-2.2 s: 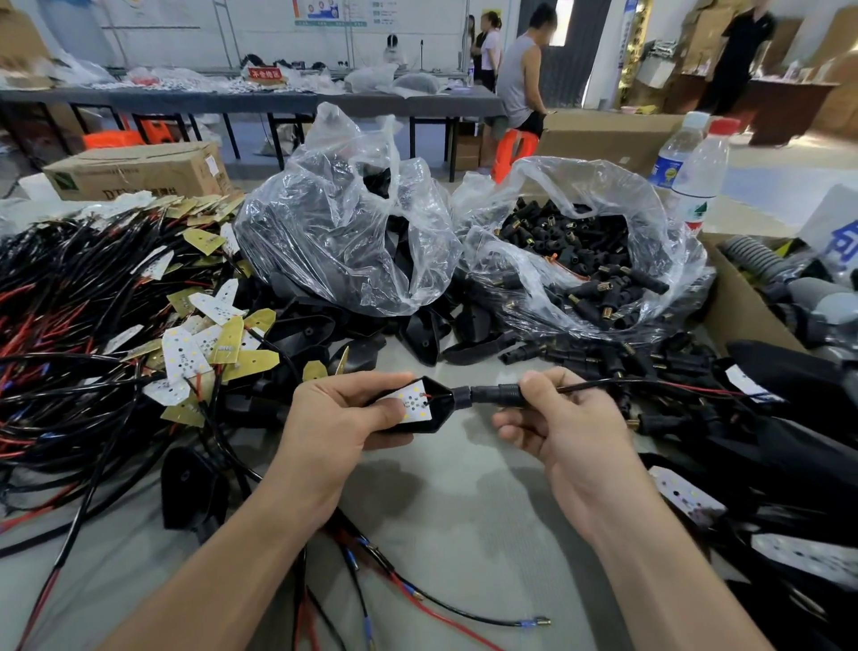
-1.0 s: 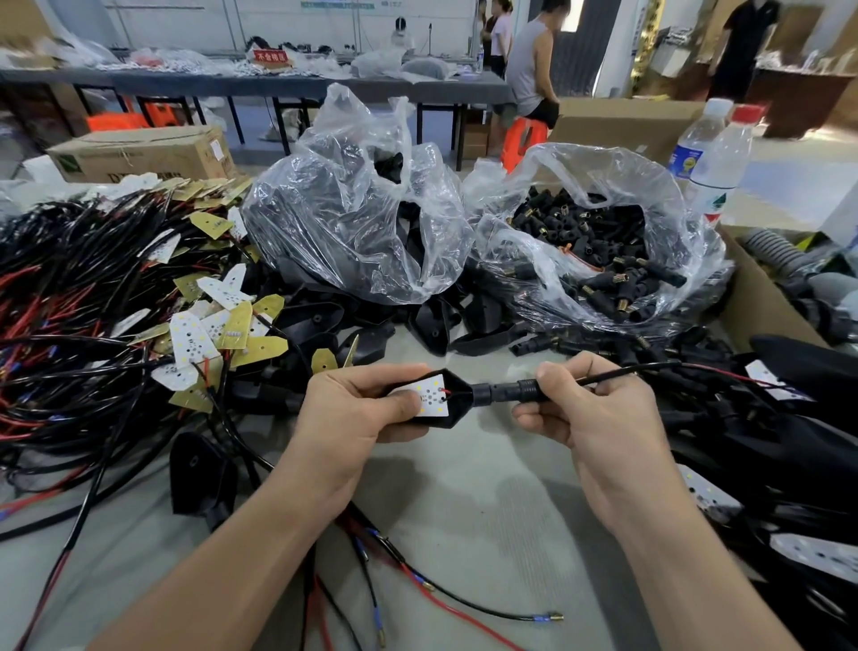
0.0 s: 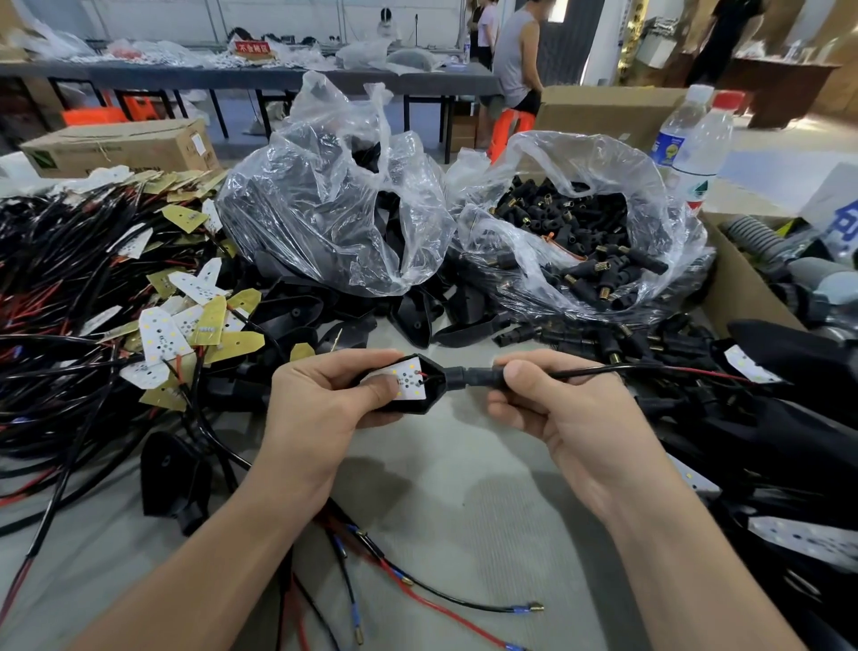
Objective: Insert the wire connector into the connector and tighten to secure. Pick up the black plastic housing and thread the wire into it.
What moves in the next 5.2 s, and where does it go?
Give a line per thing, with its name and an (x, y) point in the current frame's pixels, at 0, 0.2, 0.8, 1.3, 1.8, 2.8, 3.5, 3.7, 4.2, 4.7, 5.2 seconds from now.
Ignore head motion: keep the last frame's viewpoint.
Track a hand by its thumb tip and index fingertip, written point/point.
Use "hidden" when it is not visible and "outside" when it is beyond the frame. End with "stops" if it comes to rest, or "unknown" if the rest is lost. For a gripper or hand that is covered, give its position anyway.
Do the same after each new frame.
assembled black turn signal with LED board and cable: (429, 383) (431, 394) (431, 384) (421, 350) (664, 312) hidden hidden hidden hidden hidden hidden
left hand: (398, 381)/(401, 354) (404, 390)/(412, 360) (412, 378)/(427, 370) (385, 329)/(414, 356) (579, 243)/(594, 285) (446, 407)/(466, 380) (301, 360)/(295, 335) (262, 367)/(319, 315) (292, 293)/(368, 205) (424, 358)/(449, 326) (441, 391)/(441, 419)
right hand: (502, 373)/(494, 370) (484, 381)/(480, 381) (481, 361)/(474, 358) (556, 313)/(543, 289) outside (498, 442)/(488, 408) (449, 374)/(443, 340) (387, 401)/(363, 361) (309, 400)/(257, 380) (447, 281)/(431, 245) (441, 340)/(426, 344)

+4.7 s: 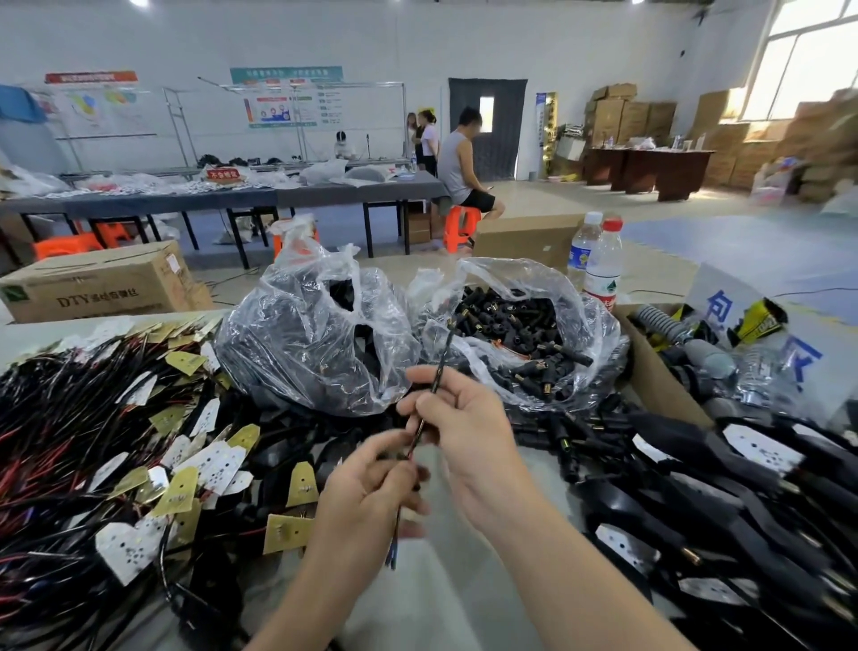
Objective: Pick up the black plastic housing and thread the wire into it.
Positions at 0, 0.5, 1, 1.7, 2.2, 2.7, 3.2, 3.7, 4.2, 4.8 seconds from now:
black plastic housing: hidden hidden hidden (414, 494) (401, 462) (420, 499) (422, 512) (421, 533) (413, 504) (414, 518)
black cable with LED board and red lead: (420, 427) (427, 425) (492, 428) (489, 438) (456, 449) (480, 433) (463, 442) (485, 448) (502, 416) (503, 435)
left hand: (407, 469)/(424, 440) (424, 498)/(427, 522) (402, 468)/(399, 423) (402, 479)/(435, 475) (414, 466)/(404, 442) (436, 495)/(443, 450) (440, 490)/(443, 461) (427, 482)/(448, 476) (412, 476)/(429, 459) (426, 488)/(437, 469)
right hand: (418, 405)/(404, 379) (419, 451)/(408, 458) (471, 448)/(463, 445) (470, 465)/(457, 450) (443, 474)/(425, 462) (459, 462)/(448, 454) (441, 480)/(436, 477) (450, 460)/(448, 469) (450, 473)/(440, 481) (439, 494)/(428, 503)

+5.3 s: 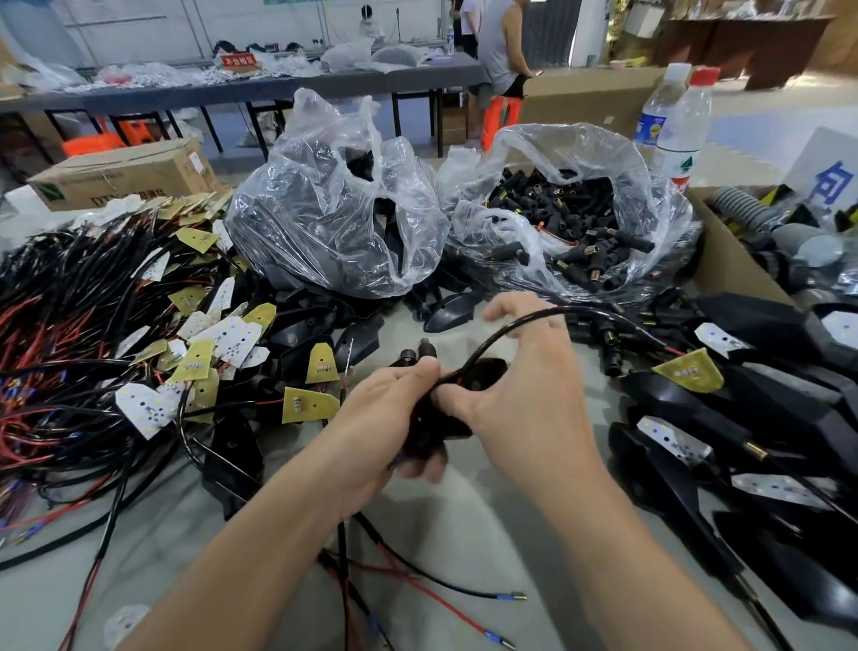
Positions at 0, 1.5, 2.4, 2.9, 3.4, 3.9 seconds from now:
black plastic housing: (442, 409) (428, 369) (459, 381) (455, 372) (454, 380) (458, 349)
black cable with LED board and red lead: (550, 313) (509, 363) (538, 359) (542, 350) (561, 339) (505, 349)
left hand: (434, 352)/(474, 395) (352, 308)/(322, 371) (383, 365)/(339, 412) (426, 396)/(436, 386) (428, 388)/(421, 375) (425, 369)/(428, 372)
right hand: (437, 392)/(469, 330) (452, 378)/(460, 359) (492, 374)/(494, 359) (493, 374)/(485, 322) (511, 342)/(515, 335) (466, 363)/(475, 321)

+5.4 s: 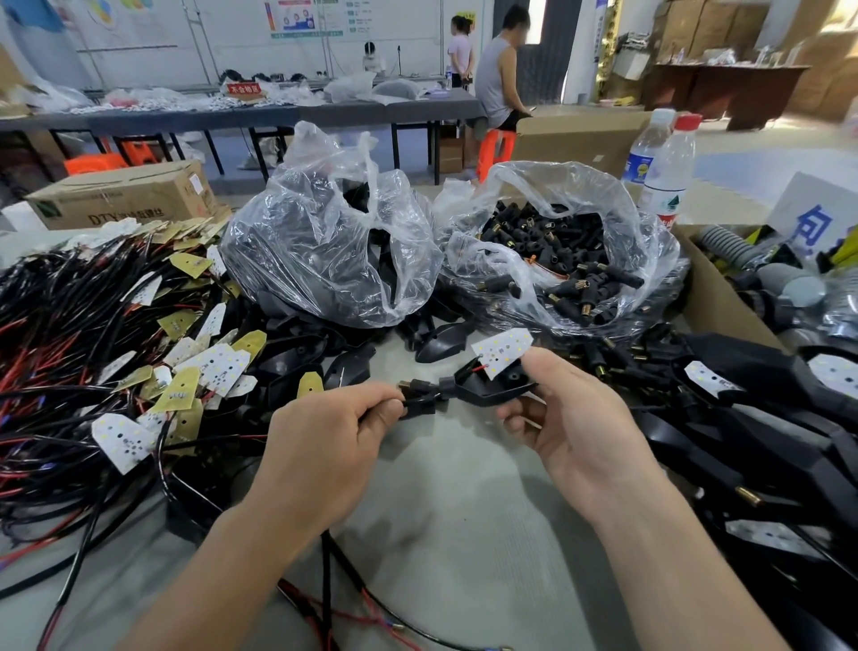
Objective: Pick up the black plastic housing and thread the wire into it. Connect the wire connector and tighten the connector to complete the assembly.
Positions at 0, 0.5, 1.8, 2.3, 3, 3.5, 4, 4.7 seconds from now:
black plastic housing: (489, 383) (492, 387) (499, 414) (470, 483) outside stops
black cable with LED board and red lead: (422, 392) (417, 407) (393, 410) (355, 490) (349, 503) (359, 509) (391, 495) (377, 530)
black connector with brass threaded tip: (419, 388) (419, 388) (419, 388) (419, 388) (421, 390) (458, 384) (471, 382) (470, 380)
left hand: (399, 394)/(402, 379) (396, 407)/(409, 404) (311, 335)/(334, 332) (318, 377)/(282, 424) (321, 370)/(300, 409) (347, 396)/(315, 399) (394, 395)/(411, 394) (415, 406)/(413, 386)
right hand: (512, 358)/(498, 361) (509, 367)/(493, 363) (523, 414)/(508, 396) (484, 454)/(461, 451) (454, 391)/(428, 381) (475, 409)/(460, 388) (447, 407)/(447, 393) (433, 405)/(442, 395)

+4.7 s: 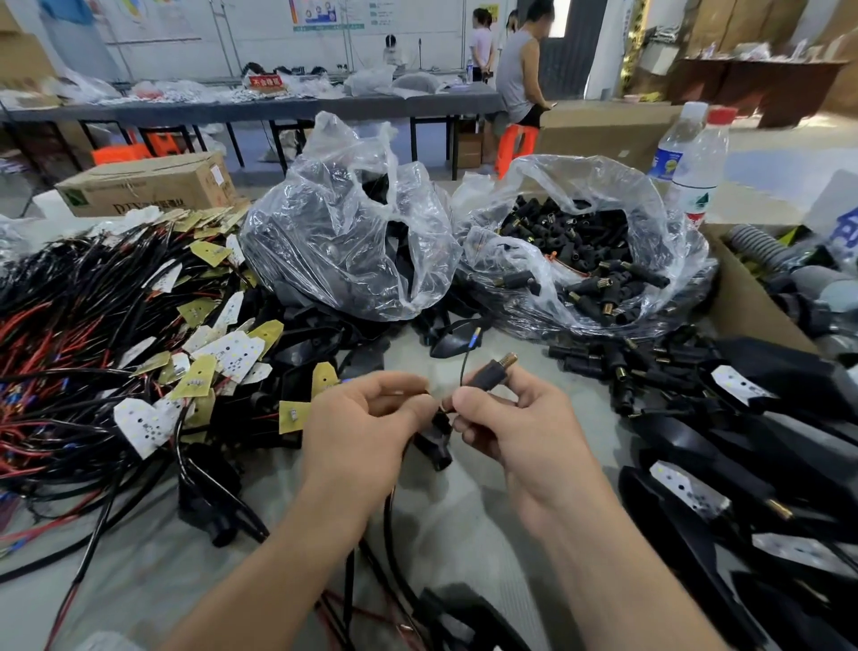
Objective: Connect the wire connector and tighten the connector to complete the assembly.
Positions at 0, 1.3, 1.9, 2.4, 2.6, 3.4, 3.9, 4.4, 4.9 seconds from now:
black cable with LED board and red lead: (389, 523) (389, 509) (376, 571) (372, 566) (373, 570) (397, 543) (398, 544) (410, 530) (412, 536)
black connector with brass threaded tip: (488, 376) (476, 391) (484, 385) (480, 393) (477, 396) (493, 388) (469, 401) (465, 407) (474, 408)
left hand: (430, 401)/(429, 380) (366, 375)/(374, 372) (429, 402)/(450, 394) (437, 419)/(445, 385) (432, 428)/(436, 420) (450, 437)/(453, 438) (453, 441)/(449, 422) (445, 441)/(447, 434) (463, 447)/(455, 414)
right hand: (449, 400)/(458, 390) (442, 406)/(441, 409) (476, 398)/(475, 376) (475, 407)/(468, 388) (470, 410)/(458, 393) (482, 396)/(501, 369) (457, 409)/(474, 385) (457, 417)/(470, 388) (505, 366)/(491, 394)

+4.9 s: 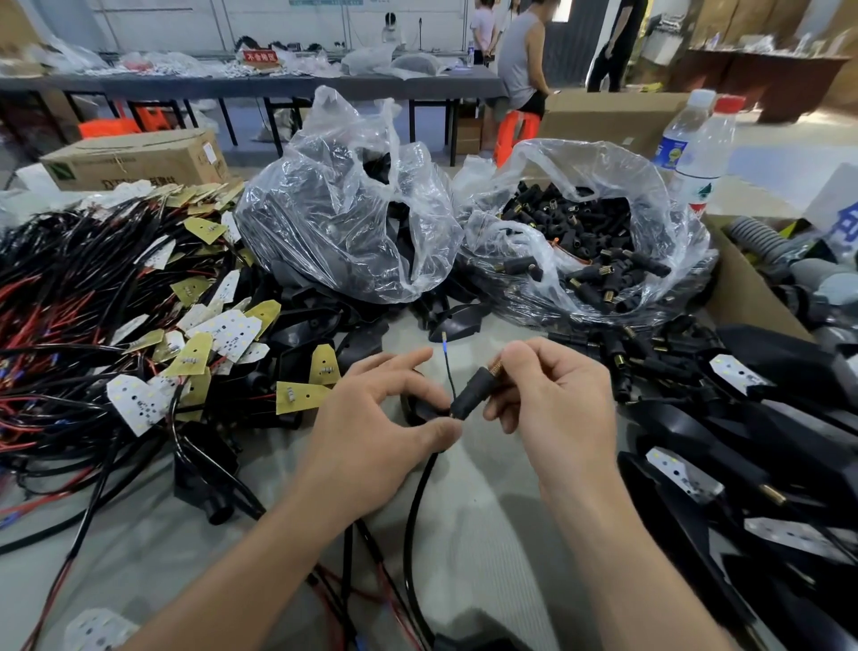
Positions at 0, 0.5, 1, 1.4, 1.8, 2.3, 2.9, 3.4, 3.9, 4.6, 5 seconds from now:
black cable with LED board and red lead: (410, 517) (410, 527) (418, 523) (402, 510) (395, 510) (389, 511) (387, 512) (393, 513) (394, 518) (380, 521) (385, 516)
black connector with brass threaded tip: (475, 392) (439, 401) (417, 402) (396, 389) (393, 384) (391, 384) (388, 383) (390, 382) (396, 391) stops
left hand: (462, 431)/(456, 398) (456, 401)/(470, 366) (402, 360)/(429, 361) (365, 364)/(383, 358) (361, 360)/(376, 351) (363, 353)/(379, 349) (361, 353)/(379, 352) (360, 356)/(375, 351) (369, 362)/(385, 358) (368, 358)/(383, 354) (367, 368)/(378, 359)
right hand: (507, 351)/(492, 379) (489, 335)/(463, 348) (449, 392)/(443, 379) (463, 371)/(447, 387) (461, 396)/(454, 408) (453, 408)/(451, 422) (438, 400)/(437, 409) (426, 386)/(424, 399) (420, 411)/(418, 410) (420, 394)/(427, 412) (411, 404)/(419, 412)

